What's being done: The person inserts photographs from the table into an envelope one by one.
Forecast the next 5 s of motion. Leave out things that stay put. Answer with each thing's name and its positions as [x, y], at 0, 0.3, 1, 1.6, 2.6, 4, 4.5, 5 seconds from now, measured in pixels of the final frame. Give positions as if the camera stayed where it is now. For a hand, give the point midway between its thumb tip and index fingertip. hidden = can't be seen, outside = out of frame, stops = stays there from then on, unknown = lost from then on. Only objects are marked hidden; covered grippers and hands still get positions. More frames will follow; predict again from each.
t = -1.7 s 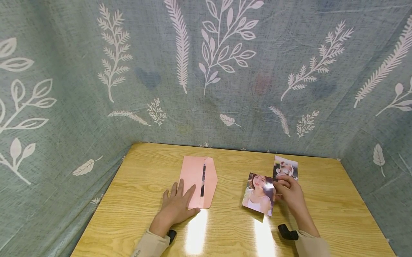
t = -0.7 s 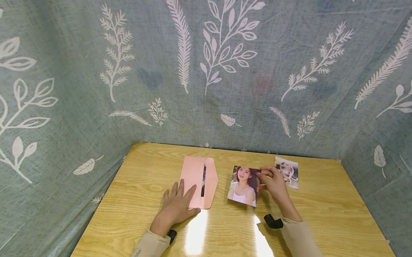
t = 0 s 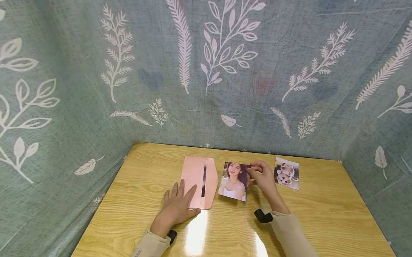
portrait photo of a woman: [234, 181] [230, 178] [220, 175] [216, 176] [213, 179] [208, 180] stops
right hand: [245, 167] [240, 165] [230, 162] [225, 163] [220, 166] [211, 167] [210, 166] [213, 169]

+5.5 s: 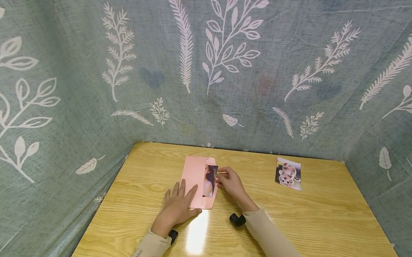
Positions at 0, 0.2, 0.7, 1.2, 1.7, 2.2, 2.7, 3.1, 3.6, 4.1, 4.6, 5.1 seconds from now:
right hand: [214, 174] [213, 174] [211, 173] [209, 172] [206, 172] [206, 172] [204, 171] [206, 173] [204, 174] [201, 176] [203, 176] [216, 173]

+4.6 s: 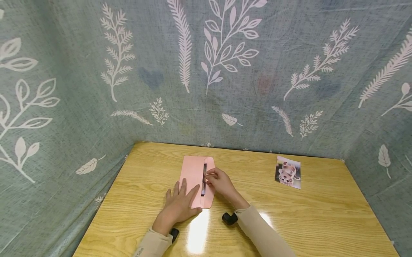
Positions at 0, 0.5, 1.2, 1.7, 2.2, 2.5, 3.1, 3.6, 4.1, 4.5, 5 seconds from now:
photo of a pink cartoon animal: [288, 172] [288, 172] [288, 172] [288, 172] [288, 172] [288, 172] [289, 173] [290, 174] [288, 174] [283, 171] [276, 171]
right hand: [202, 176] [216, 172] [249, 163] [284, 160] [295, 164] [294, 165] [293, 166] [293, 166] [298, 166] [295, 163] [288, 162]

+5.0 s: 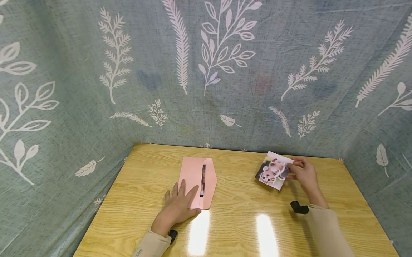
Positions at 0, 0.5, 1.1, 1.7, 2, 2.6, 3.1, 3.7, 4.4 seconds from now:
photo of a pink cartoon animal: [274, 171] [265, 171] [252, 170] [238, 169] [231, 168] [224, 169] [219, 172] [215, 177] [211, 178]
right hand: [286, 162] [277, 161] [262, 160] [248, 158] [240, 157] [232, 157] [226, 161] [220, 164] [215, 165]

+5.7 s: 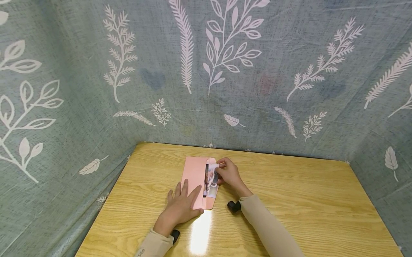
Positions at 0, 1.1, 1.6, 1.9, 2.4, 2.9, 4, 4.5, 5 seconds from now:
right hand: [211, 167] [212, 166] [212, 173] [212, 173] [210, 173] [207, 172] [204, 175] [201, 177] [201, 178]

